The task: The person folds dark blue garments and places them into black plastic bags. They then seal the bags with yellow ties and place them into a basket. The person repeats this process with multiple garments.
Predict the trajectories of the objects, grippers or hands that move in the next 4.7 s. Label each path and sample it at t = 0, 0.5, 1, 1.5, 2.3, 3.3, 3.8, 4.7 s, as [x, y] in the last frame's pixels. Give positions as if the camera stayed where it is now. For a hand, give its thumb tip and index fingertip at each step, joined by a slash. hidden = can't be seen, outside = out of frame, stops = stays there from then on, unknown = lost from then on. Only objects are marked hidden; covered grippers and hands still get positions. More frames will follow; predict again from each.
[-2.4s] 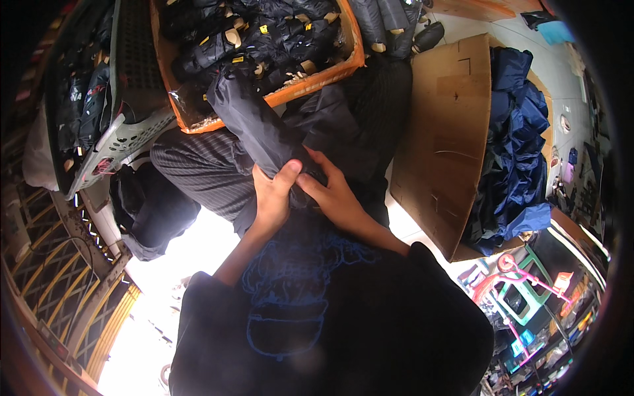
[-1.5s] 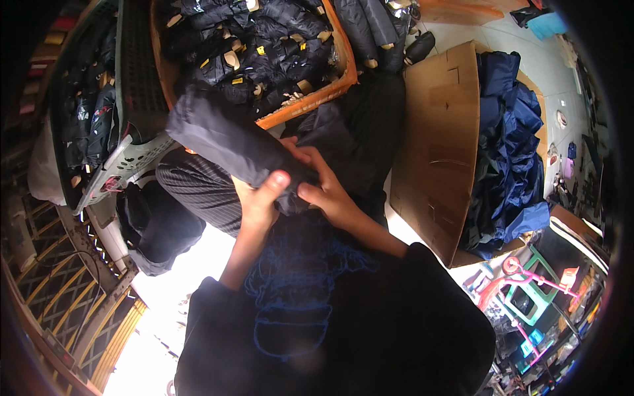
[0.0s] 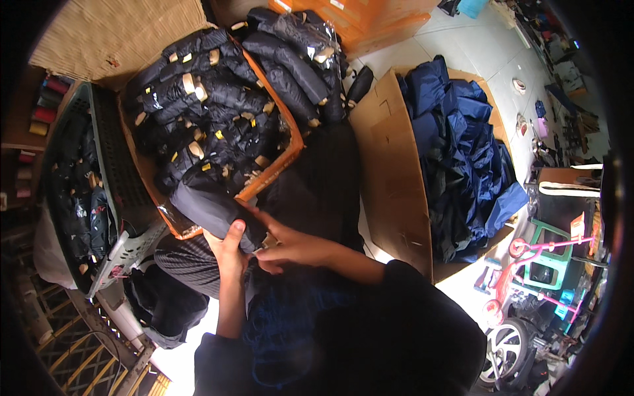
folded umbrella in black sleeve: [218, 208] [297, 56] [312, 66] [313, 84] stops
folded black umbrella with yellow tag: [178, 166] [178, 166] [178, 166] [183, 161] [202, 215] [354, 216] [349, 231] [351, 242]
black fabric umbrella sleeve: hidden hidden hidden [289, 212] [297, 183] [305, 183] [298, 198] [295, 200]
left hand: [241, 221]/[224, 199] [235, 206]/[226, 191] [232, 215]/[227, 210] [189, 177]/[171, 155] [197, 216]/[213, 195] [291, 191]/[288, 170] [302, 224]/[303, 214] [308, 216]/[309, 205]
right hand: [256, 253]/[243, 214] [289, 48]/[305, 35] [285, 44]/[304, 29] [291, 196]/[293, 188] [310, 167]/[311, 164] [367, 186]/[335, 192] [366, 207]/[328, 219] [353, 233]/[329, 222]

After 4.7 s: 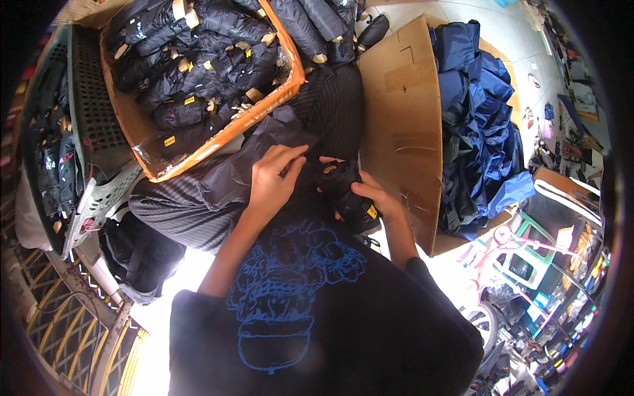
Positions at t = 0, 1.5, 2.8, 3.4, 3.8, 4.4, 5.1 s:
folded black umbrella with yellow tag: [350, 196] [331, 195] [317, 191] [313, 192] [308, 203] [297, 202] [299, 199]
black fabric umbrella sleeve: [289, 141] [280, 143] [276, 141] [275, 145] [274, 144] [263, 148] [281, 139]
left hand: [302, 160]/[305, 147] [294, 172]/[288, 158] [286, 167]/[286, 160] [283, 178]/[285, 169] [284, 182]/[286, 171] [279, 178]/[281, 172] [286, 170]/[283, 164]
right hand: [353, 186]/[325, 169] [319, 180]/[315, 171] [308, 201]/[311, 160] [301, 195]/[313, 164] [297, 190]/[311, 168] [290, 171]/[296, 158] [301, 172]/[313, 157]

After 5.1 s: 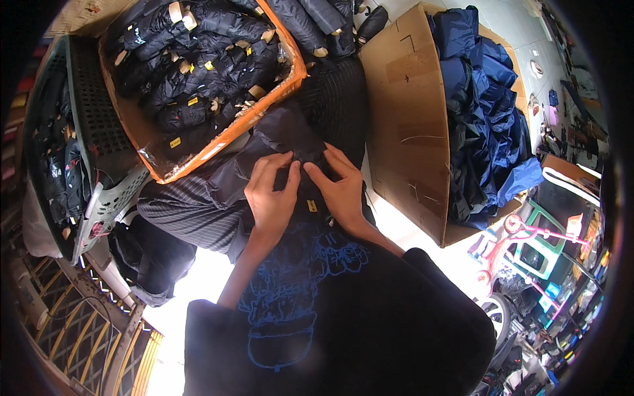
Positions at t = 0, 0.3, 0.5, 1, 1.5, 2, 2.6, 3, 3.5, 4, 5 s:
folded black umbrella with yellow tag: [307, 193] [314, 196] [316, 195] [318, 192] [320, 193] [317, 194] [321, 195] [344, 192] [326, 187] [303, 187] [296, 180]
black fabric umbrella sleeve: [286, 134] [284, 134] [284, 132] [300, 127] [299, 125] [312, 128] [318, 129] [333, 120] [306, 116] [272, 133] [267, 138]
left hand: [293, 164]/[289, 159] [303, 163]/[302, 158] [308, 163]/[307, 160] [308, 159]/[305, 157] [314, 157]/[311, 158] [308, 155]/[305, 155] [309, 160]/[310, 157] [340, 174]/[334, 160] [328, 148]/[312, 127] [294, 164]/[307, 146] [305, 183]/[307, 158]
right hand: [308, 167]/[319, 151] [312, 163]/[319, 151] [314, 163]/[323, 151] [316, 163]/[327, 149] [313, 163]/[324, 142] [310, 166]/[330, 147] [320, 166]/[333, 147] [355, 157]/[354, 142] [327, 185]/[329, 168] [303, 184]/[306, 156] [304, 195]/[295, 164]

